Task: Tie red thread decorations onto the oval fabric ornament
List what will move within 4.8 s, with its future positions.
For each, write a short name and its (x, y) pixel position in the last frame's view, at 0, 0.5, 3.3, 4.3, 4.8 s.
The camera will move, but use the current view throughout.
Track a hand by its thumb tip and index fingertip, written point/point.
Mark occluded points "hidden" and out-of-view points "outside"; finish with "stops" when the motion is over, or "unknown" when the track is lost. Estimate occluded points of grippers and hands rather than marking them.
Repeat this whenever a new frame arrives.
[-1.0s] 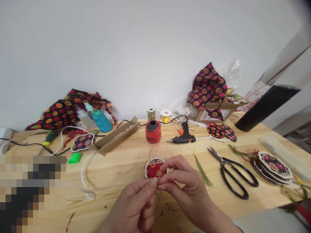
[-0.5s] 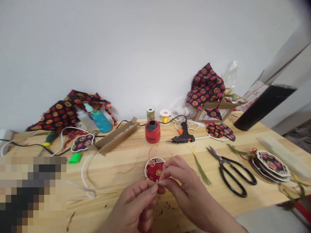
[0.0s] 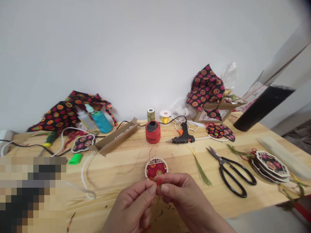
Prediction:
red thread bundle: (158, 184) (159, 191) (122, 178) (150, 179) (156, 175)
left hand: (159, 186)/(160, 198) (163, 191)/(166, 203) (126, 168)/(134, 168) (155, 167)/(157, 166) (160, 171)/(162, 170)
right hand: (158, 190)/(156, 181) (158, 186)/(164, 193) unknown

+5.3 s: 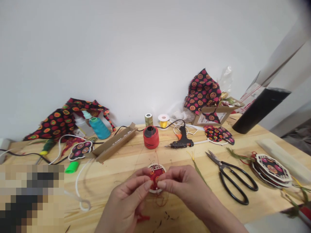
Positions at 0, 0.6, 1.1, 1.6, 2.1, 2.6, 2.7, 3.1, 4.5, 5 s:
red thread bundle: (153, 184) (152, 185) (149, 187) (149, 185) (150, 187) (143, 186) (141, 183) (136, 178) (136, 187) (138, 186)
left hand: (156, 180)/(157, 181) (156, 185)/(157, 183) (153, 183)/(159, 193) (151, 182)/(153, 194) (153, 187)/(155, 186) (141, 177)/(142, 164) (138, 175)/(141, 161) (131, 172)/(134, 165) (125, 173)/(117, 179) (122, 167)/(117, 174)
right hand: (155, 186)/(155, 188) (151, 181)/(156, 185) (153, 177)/(158, 184) (152, 173)/(155, 178) (148, 173)/(149, 179) (144, 167)/(131, 170) (141, 171)/(129, 182) (146, 183)/(149, 199) (172, 164)/(165, 164) (142, 198)/(141, 186)

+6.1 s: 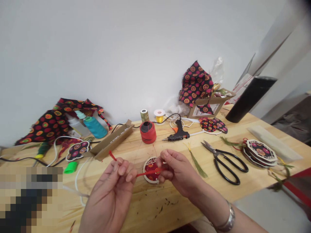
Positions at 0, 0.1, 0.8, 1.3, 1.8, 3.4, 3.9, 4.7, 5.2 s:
red thread bundle: (139, 175) (139, 174) (138, 177) (120, 171) (138, 177) (156, 189) (154, 196) (143, 209) (141, 206)
left hand: (123, 167)/(121, 165) (123, 166)/(121, 165) (121, 168)/(119, 169) (113, 166)/(110, 163) (125, 163)/(122, 168) unknown
right hand: (162, 151)/(164, 163) (162, 152)/(164, 162) (158, 159)/(160, 166) (166, 152)/(169, 159) (155, 158)/(144, 150) (160, 180)/(158, 189) (157, 179)/(158, 187) (172, 152)/(166, 148) (224, 161)/(224, 157)

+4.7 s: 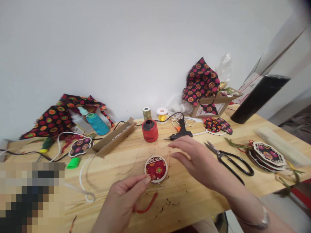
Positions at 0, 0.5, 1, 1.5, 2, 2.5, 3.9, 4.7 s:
red thread bundle: (143, 210) (142, 206) (141, 205) (138, 205) (142, 204) (142, 203) (137, 202) (147, 197)
black scissors: (227, 159) (225, 159) (207, 196) (173, 197) (167, 193) (167, 191) (223, 163) (229, 165)
left hand: (152, 177)/(155, 180) (150, 171)/(152, 173) (151, 173)/(153, 171) (149, 176)/(151, 171) (154, 178)/(158, 172) (153, 176)/(157, 169) (139, 168)/(143, 174) (150, 178)/(145, 201)
right hand: (174, 152)/(169, 148) (228, 163)/(228, 159) (208, 213)/(207, 201) (181, 221)/(184, 218) (172, 209)/(172, 201) (169, 209)/(175, 204) (207, 159)/(203, 156) (149, 180)/(147, 180)

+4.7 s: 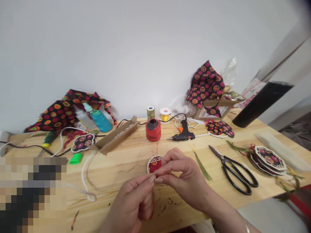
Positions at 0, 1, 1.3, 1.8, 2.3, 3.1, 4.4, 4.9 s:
red thread bundle: (153, 194) (152, 201) (137, 206) (137, 207) (146, 199) (159, 183) (158, 190) (160, 193)
left hand: (156, 175)/(151, 198) (156, 181)/(157, 189) (140, 178)/(141, 184) (140, 177)/(142, 175) (155, 170)/(161, 170) (163, 165)/(164, 164) (165, 168)/(166, 182) (167, 172)/(168, 190)
right hand: (155, 177)/(154, 177) (157, 172)/(159, 180) (158, 174)/(157, 178) (156, 173)/(157, 181) (163, 168)/(163, 172) (166, 163)/(166, 160) (164, 161)/(166, 165) (164, 169)/(166, 171)

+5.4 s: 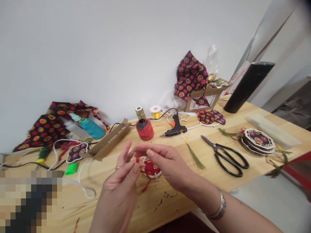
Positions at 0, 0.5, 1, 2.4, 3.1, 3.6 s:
red thread bundle: (145, 181) (140, 171) (131, 164) (144, 168) (139, 168) (128, 178)
left hand: (140, 162)/(142, 158) (132, 158)/(132, 147) (121, 160)/(123, 154) unknown
right hand: (145, 153)/(134, 150) (135, 161)/(128, 172) (145, 165)/(149, 174) (142, 147)/(145, 154) (141, 151)/(143, 158) (138, 134)/(140, 139)

